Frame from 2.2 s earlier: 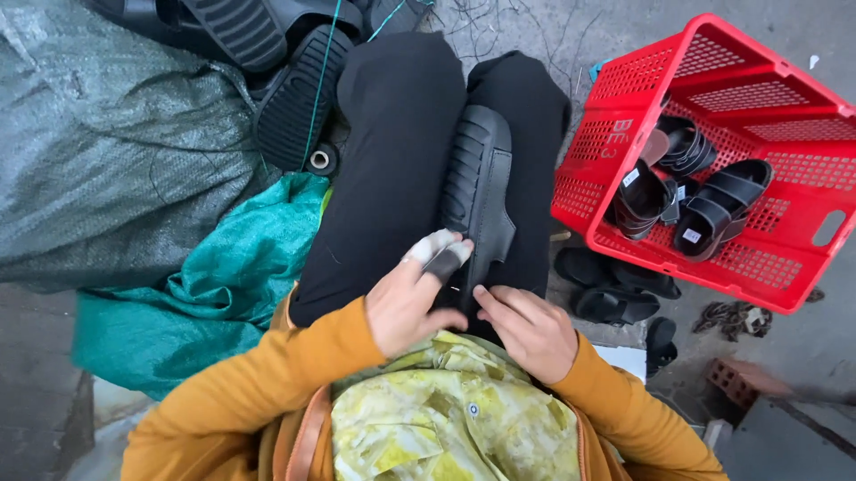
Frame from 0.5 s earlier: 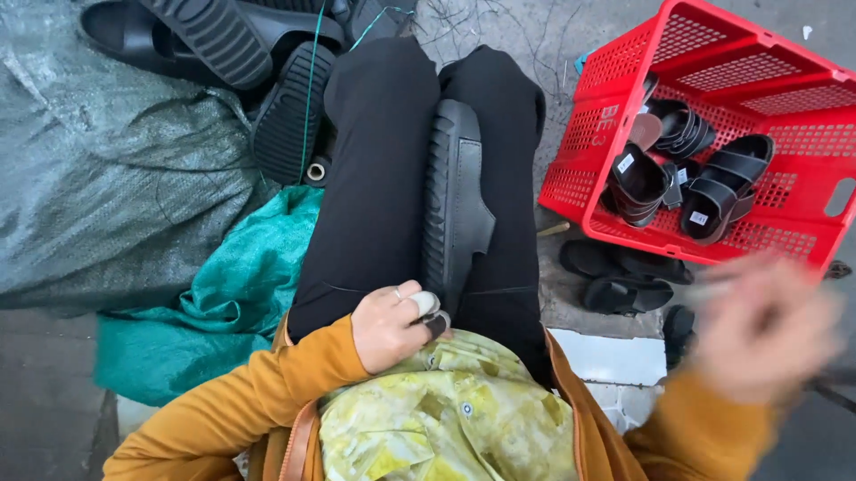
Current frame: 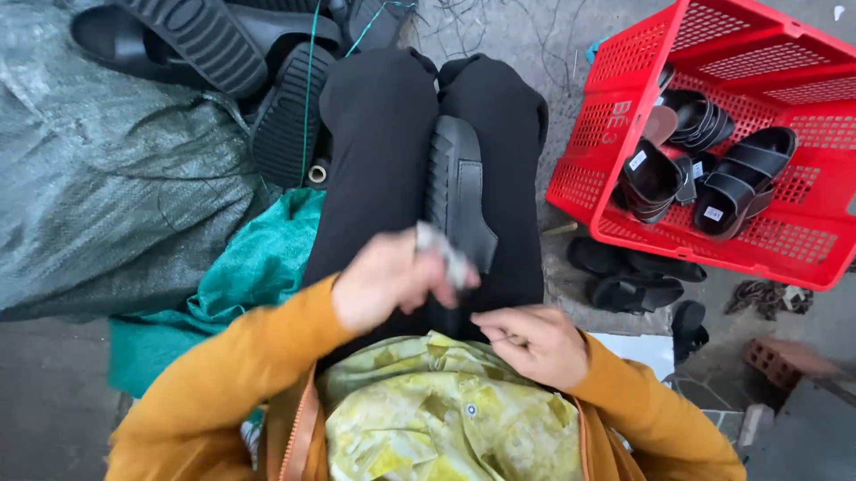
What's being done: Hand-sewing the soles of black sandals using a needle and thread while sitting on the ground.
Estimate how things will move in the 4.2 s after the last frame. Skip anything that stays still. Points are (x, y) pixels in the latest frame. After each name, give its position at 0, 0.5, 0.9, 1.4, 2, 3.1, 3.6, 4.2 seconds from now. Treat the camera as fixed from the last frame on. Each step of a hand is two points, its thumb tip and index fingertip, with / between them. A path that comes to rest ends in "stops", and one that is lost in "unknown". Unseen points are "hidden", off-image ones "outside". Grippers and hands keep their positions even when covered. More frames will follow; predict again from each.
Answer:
sewing awl with wooden handle: (511, 338) (500, 295) (492, 302) (470, 292) (520, 315) hidden (494, 323) (491, 294)
black sewing thread: (448, 281) (402, 263) (408, 273) (416, 285) (465, 310) (476, 288) (430, 209) (411, 251)
left hand: (446, 266)/(447, 278) (454, 307)/(440, 249) (452, 318)/(441, 264) (450, 323)/(427, 291) (465, 320)/(450, 319) (440, 325)/(440, 288) (411, 153)/(424, 196) (452, 314)/(439, 245)
right hand: (491, 329)/(474, 320) (501, 299)/(462, 279) (502, 309)/(463, 283) (465, 307)/(460, 285) (530, 322)/(497, 304) (681, 272)/(685, 249) (489, 310)/(469, 299) (497, 297)/(462, 280)

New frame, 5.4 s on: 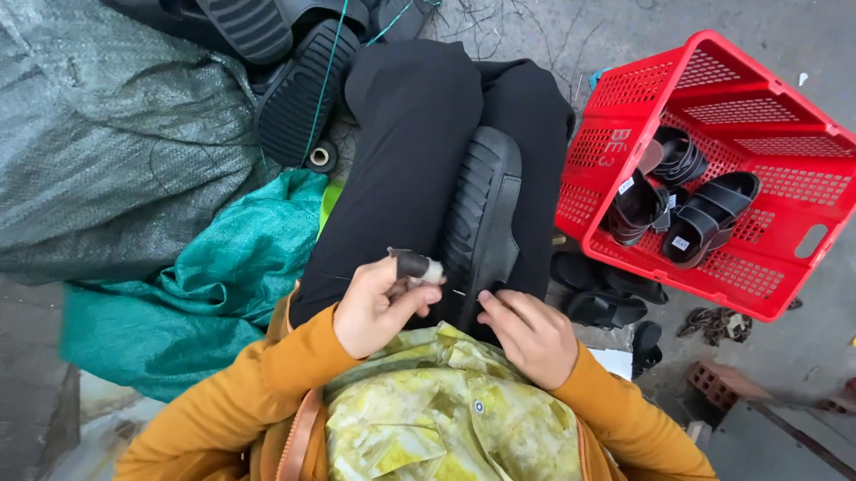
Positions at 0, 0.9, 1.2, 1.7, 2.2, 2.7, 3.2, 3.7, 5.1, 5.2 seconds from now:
sewing awl with wooden handle: (484, 299) (514, 309) (524, 312) (504, 303) (507, 296) (492, 302) (508, 313) (520, 312) (511, 284) (511, 286)
black sewing thread: (431, 285) (464, 314) (430, 280) (428, 266) (425, 253) (459, 291) (479, 308) (477, 311) (423, 229) (425, 236)
left hand: (441, 289)/(441, 273) (479, 356)/(459, 345) (464, 322)/(443, 296) (427, 138)/(420, 149) (470, 314)/(465, 252) (456, 313)/(455, 303) (472, 318)/(480, 309) (485, 316)/(478, 311) (469, 275)/(466, 212) (471, 303)/(469, 230)
right hand: (484, 314)/(478, 293) (623, 340)/(615, 310) (545, 322)/(550, 276) (503, 316)/(490, 288) (512, 301)/(482, 280) (479, 310)/(479, 285) (521, 324)/(506, 303) (557, 310)/(552, 297) (521, 293)/(489, 268) (521, 293)/(488, 270)

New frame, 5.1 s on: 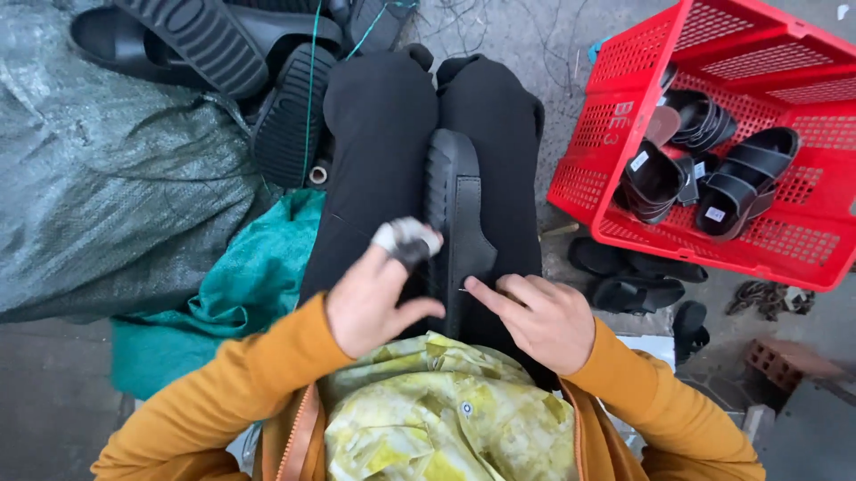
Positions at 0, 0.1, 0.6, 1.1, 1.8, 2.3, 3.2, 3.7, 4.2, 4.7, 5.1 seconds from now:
sewing awl with wooden handle: (490, 293) (490, 294) (463, 290) (474, 296) (466, 297) (475, 297) (491, 297) (497, 298) (477, 289) (472, 297) (536, 318)
black sewing thread: (388, 247) (395, 253) (401, 273) (406, 294) (420, 290) hidden hidden (411, 269) (386, 254) (433, 287) (478, 292)
left hand: (442, 288)/(429, 226) (451, 315)/(438, 243) (452, 318)/(442, 249) (438, 334)/(424, 311) (439, 334)/(425, 314) (444, 306)/(444, 278) (444, 308)/(432, 302) (373, 186)/(374, 164) (449, 312)/(438, 240) (439, 311)/(437, 294) (452, 312)/(462, 288)
right hand: (502, 301)/(465, 278) (501, 301)/(465, 280) (474, 300)/(457, 282) (479, 313)/(467, 288) (468, 307)/(456, 280) (528, 310)/(508, 304) (494, 319)/(496, 267) (497, 309)/(472, 286) (478, 297)/(451, 280) (466, 306)/(463, 280) (536, 318)/(500, 297)

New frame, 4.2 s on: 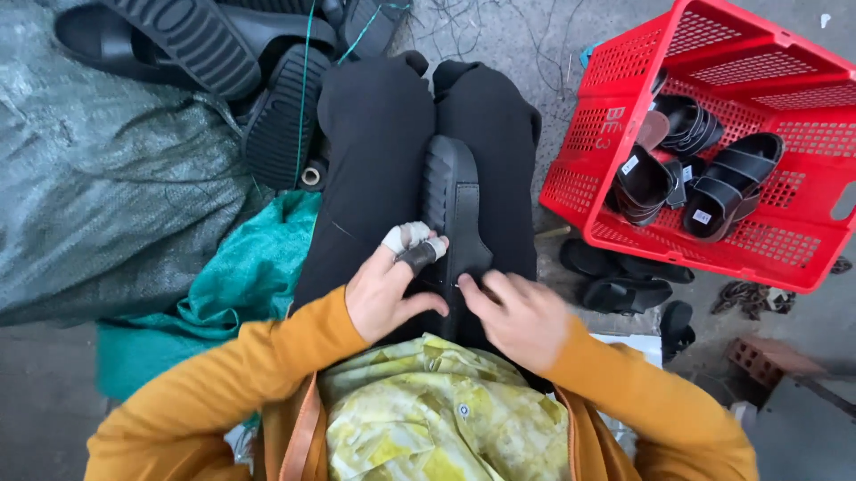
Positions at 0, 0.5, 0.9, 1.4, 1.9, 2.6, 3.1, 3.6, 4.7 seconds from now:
sewing awl with wooden handle: (481, 289) (475, 297) (540, 318) (518, 314) (496, 310) (492, 284) (481, 281) (493, 286) (502, 301)
black sewing thread: (391, 254) (437, 287) (483, 292) (494, 281) (433, 197) (388, 259) (387, 247) (382, 248) (467, 299)
left hand: (453, 312)/(443, 240) (443, 311)/(441, 294) (456, 312)/(468, 288) (450, 323)/(439, 289) (429, 154)/(452, 193) (458, 305)/(448, 230) (461, 309)/(445, 233) (460, 316)/(444, 242) (459, 310)/(460, 302)
right hand: (483, 297)/(456, 280) (469, 306)/(467, 280) (539, 318)/(504, 297) (676, 267)/(675, 244) (492, 304)/(475, 290) (498, 287)/(468, 268) (486, 300)/(476, 273) (492, 295)/(458, 277) (522, 305)/(500, 291)

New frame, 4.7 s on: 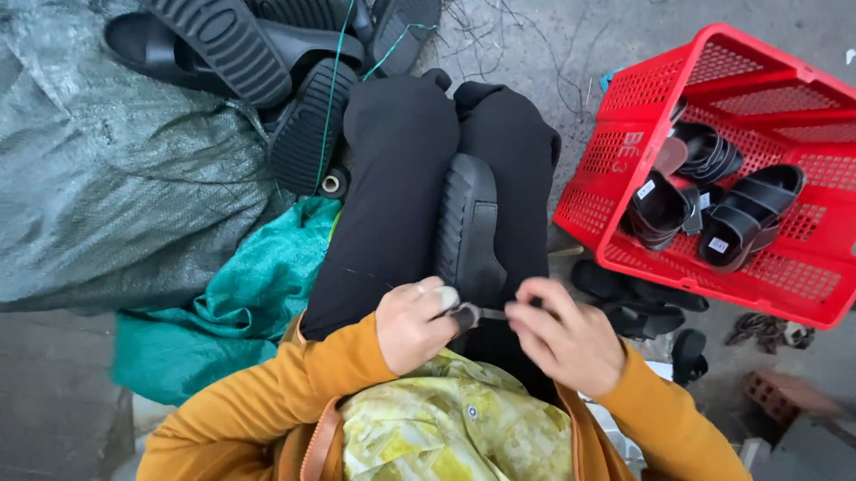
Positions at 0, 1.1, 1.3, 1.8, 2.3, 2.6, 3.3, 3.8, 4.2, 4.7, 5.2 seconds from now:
sewing awl with wooden handle: (510, 315) (501, 297) (510, 285) (510, 292) (506, 293) (470, 289) (509, 290) (539, 291) (559, 273) (504, 294) (527, 293)
black sewing thread: (475, 313) (408, 254) (395, 242) (388, 255) (386, 255) (384, 256) (437, 282) (476, 302) (512, 289) (464, 289) (477, 297)
left hand: (467, 323)/(468, 315) (409, 162)/(406, 182) (443, 269)/(444, 217) (454, 311)/(453, 242) (452, 311)/(453, 242) (461, 319)/(450, 247) (462, 304)/(464, 272) (465, 318)/(463, 319) (463, 325)/(453, 321) (483, 308)/(473, 307) (474, 311)/(460, 313)
right hand: (529, 321)/(507, 306) (503, 306)/(483, 278) (515, 297)/(479, 274) (513, 301)/(479, 273) (507, 305)/(474, 275) (475, 298)/(463, 280) (539, 315)/(524, 311) (558, 292)/(555, 282) (562, 294)/(554, 270) (513, 299)/(505, 282) (546, 296)/(535, 293)

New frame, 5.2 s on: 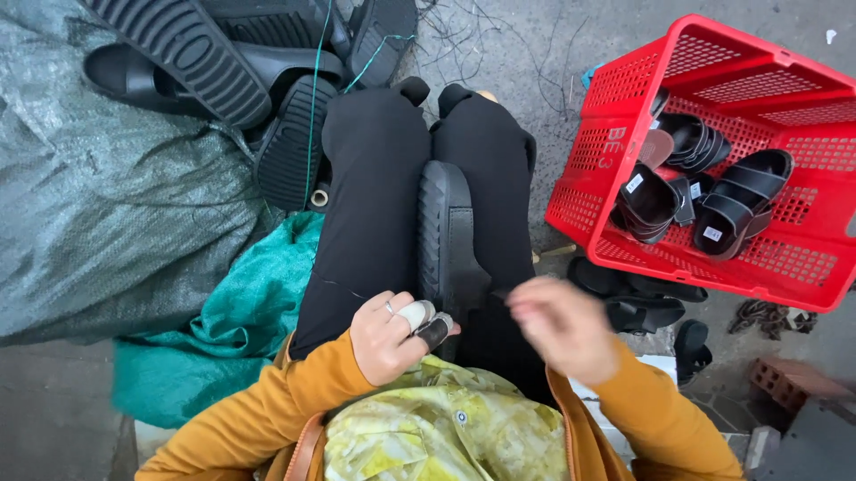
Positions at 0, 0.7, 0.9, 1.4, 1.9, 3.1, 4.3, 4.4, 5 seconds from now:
sewing awl with wooden handle: (514, 301) (771, 338) (524, 295) (487, 314) (491, 288) (490, 283) (484, 286) (458, 285) (464, 290)
black sewing thread: (461, 307) (446, 302) (461, 302) (452, 305) (408, 287) (376, 241) (369, 246) (368, 246) (426, 280)
left hand: (456, 324)/(444, 325) (445, 331)/(433, 301) (452, 327)/(448, 294) (453, 328)/(446, 319) (433, 309)/(420, 306) (449, 306)/(438, 223) (446, 318)/(439, 234) (445, 320)/(437, 234) (429, 303)/(428, 274)
right hand: (532, 303)/(522, 300) (792, 290)/(790, 304) (581, 291)/(573, 276) (496, 315)/(487, 308) (511, 316)/(510, 252) (498, 293)/(463, 267) (481, 296)/(449, 279) (470, 298)/(445, 280) (468, 307)/(467, 283)

